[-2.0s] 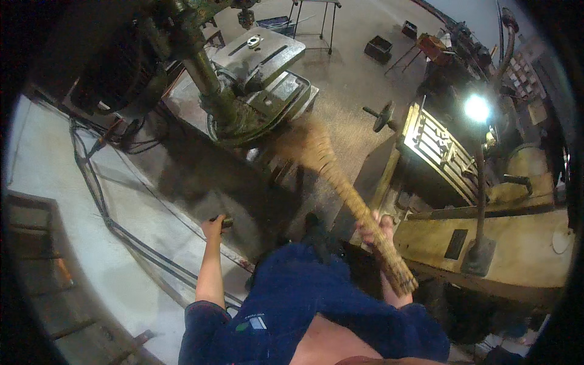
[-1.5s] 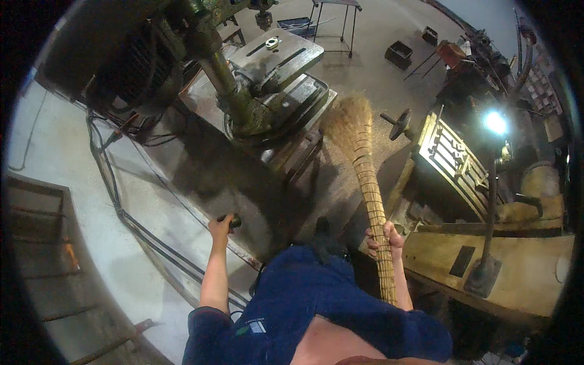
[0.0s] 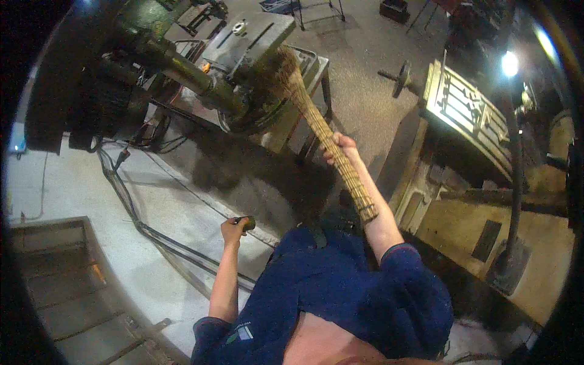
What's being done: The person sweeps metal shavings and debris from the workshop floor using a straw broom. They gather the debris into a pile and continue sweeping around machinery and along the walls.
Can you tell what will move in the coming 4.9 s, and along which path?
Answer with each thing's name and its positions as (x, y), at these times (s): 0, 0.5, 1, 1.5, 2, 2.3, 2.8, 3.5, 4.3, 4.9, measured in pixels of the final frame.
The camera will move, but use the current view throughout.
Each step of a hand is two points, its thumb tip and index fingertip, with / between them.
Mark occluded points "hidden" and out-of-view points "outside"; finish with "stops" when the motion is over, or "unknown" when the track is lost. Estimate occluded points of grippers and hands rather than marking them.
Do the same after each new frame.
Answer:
straw broom: (318, 126) (312, 132) (348, 135) (367, 125) (347, 167) (368, 166) (359, 173) (335, 178) (370, 124) (374, 162)
small dark metal cylinder: (248, 223) (249, 224) (251, 228) (250, 212) (255, 209) (257, 200) (265, 152) (270, 128) stops
left hand: (246, 219)/(242, 219) (247, 220)/(243, 220) (250, 222)/(246, 222) (250, 207)/(247, 207) (257, 205)/(252, 206) (257, 195)/(252, 196) (267, 154)/(258, 152) (274, 135)/(264, 131) (270, 178)/(267, 177) (271, 201)/(270, 201)
right hand: (337, 138)/(336, 142) (325, 139)/(322, 140) (362, 153)/(360, 155) (373, 136)/(371, 137) (373, 199)/(372, 201) (385, 205)/(384, 210) (366, 184)/(365, 185) (341, 180)/(340, 182) (373, 130)/(372, 131) (385, 174)/(383, 173)

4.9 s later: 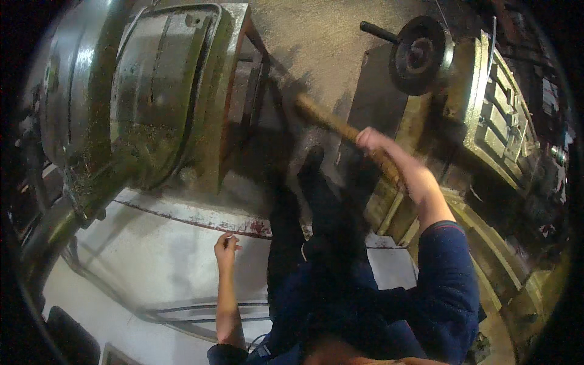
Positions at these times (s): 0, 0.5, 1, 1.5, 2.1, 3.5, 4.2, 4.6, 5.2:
straw broom: (345, 130) (338, 127) (289, 204) (314, 141) (331, 64) (293, 36) outside outside (394, 2)
left hand: (234, 238)/(233, 234) (292, 224)/(294, 219) (289, 209)/(290, 211) (296, 201)/(294, 199) (319, 96)/(317, 97) (292, 65)/(290, 70) (297, 46)/(300, 43) outside outside
right hand: (362, 146)/(359, 144) (340, 142)/(339, 145) (291, 193)/(285, 194) (306, 150)/(303, 153) (327, 65)/(324, 67) (297, 39)/(291, 41) (344, 1)/(338, 2) outside (414, 7)/(406, 7)

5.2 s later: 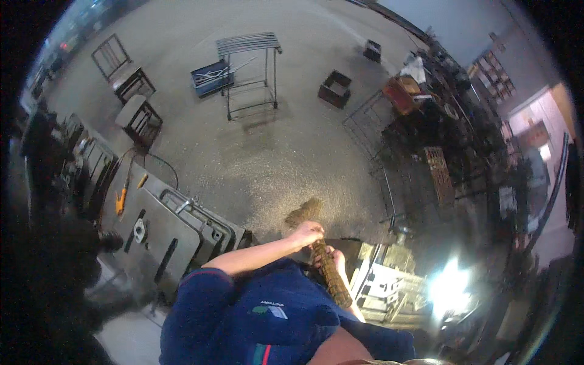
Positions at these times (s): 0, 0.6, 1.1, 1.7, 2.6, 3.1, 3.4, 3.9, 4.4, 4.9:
straw broom: (319, 248) (329, 251) (330, 250) (329, 172) (270, 63) (250, 88) (263, 79) (287, 69) (281, 67) (282, 63)
slatted metal stand: (249, 58) (249, 58) (249, 58) (249, 58) (249, 58) (245, 58) (241, 70) (262, 60) (305, 41) (334, 31)
left hand: (321, 236)/(322, 235) (354, 225)/(353, 226) (344, 220)/(343, 220) (316, 150)/(322, 149) (275, 62)/(269, 62) (252, 87)/(245, 86) (262, 78)/(256, 80) (274, 68)/(273, 72) (279, 65)/(276, 68) (285, 61)/(280, 64)
right hand: (330, 251)/(326, 250) (348, 254)/(338, 253) (347, 257)/(341, 253) (341, 174)/(337, 171) (292, 51)/(285, 55) (272, 37)/(268, 32) (259, 46)/(259, 48) (284, 45)/(285, 46) (329, 42)/(328, 45) (347, 42)/(346, 46)

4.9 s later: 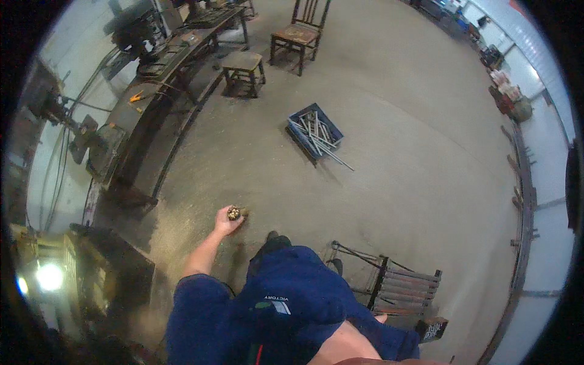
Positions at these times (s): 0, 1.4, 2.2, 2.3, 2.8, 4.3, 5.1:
straw broom: (237, 214) (222, 104) (160, 115) (160, 117) (166, 118) (154, 138) (157, 132)
slatted metal stand: (401, 290) hidden (299, 251) stops
left hand: (242, 218)/(236, 212) (228, 96)/(222, 91) (181, 97)/(175, 99) (182, 104)/(178, 107) (201, 137)/(200, 139) (203, 150)/(204, 151) (207, 147)/(207, 148)
right hand: (382, 313)/(374, 311) (223, 103)/(216, 109) (165, 109)/(163, 115) (166, 111)/(165, 115) (169, 116)/(171, 117) (149, 137)/(148, 140) (160, 123)/(157, 127)

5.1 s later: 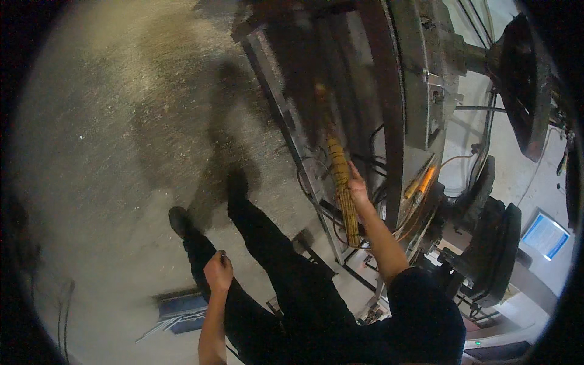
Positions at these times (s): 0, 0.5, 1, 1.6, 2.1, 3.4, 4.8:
straw broom: (336, 155) (316, 142) (357, 175) (355, 187) (351, 208) (335, 130) (294, 104)
thin air hose: (347, 239) (347, 239) (347, 239) (347, 239) (331, 251) (344, 217) (344, 217)
left hand: (225, 258)/(223, 253) (221, 263)/(220, 259) (224, 262)/(222, 257) (304, 220)/(315, 202) (316, 257)/(316, 254) (287, 239)/(290, 223) (239, 269)/(237, 265)
right hand: (345, 177)/(345, 162) (318, 155)/(318, 146) (354, 179)/(349, 178) (354, 204)/(350, 204) (361, 228)/(355, 221) (335, 136)/(332, 136) (300, 109)/(301, 100)

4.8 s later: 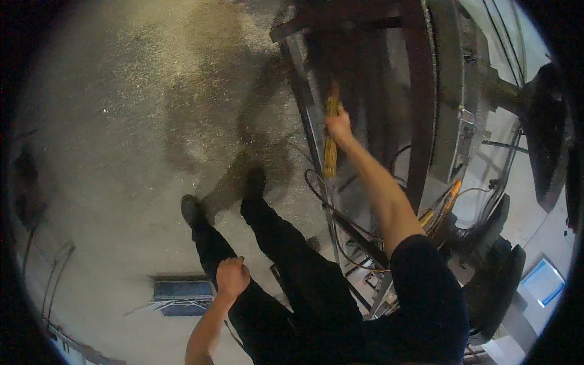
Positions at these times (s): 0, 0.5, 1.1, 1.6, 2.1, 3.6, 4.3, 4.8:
straw broom: (332, 114) (339, 144) (307, 220) (290, 286) (293, 282) (273, 206) (246, 221) (237, 109)
left hand: (246, 266)/(245, 262) (232, 274)/(231, 270) (231, 308)/(231, 298) (273, 350)/(267, 342) (276, 315)/(271, 308) (233, 219)/(237, 208) (191, 267)/(196, 248) (209, 150)/(211, 135)
right hand: (337, 120)/(339, 112) (338, 175)/(339, 161) (302, 285)/(307, 264) (272, 331)/(286, 314) (288, 280)/(286, 275) (280, 194)/(294, 203) (238, 213)/(263, 210) (248, 87)/(266, 81)

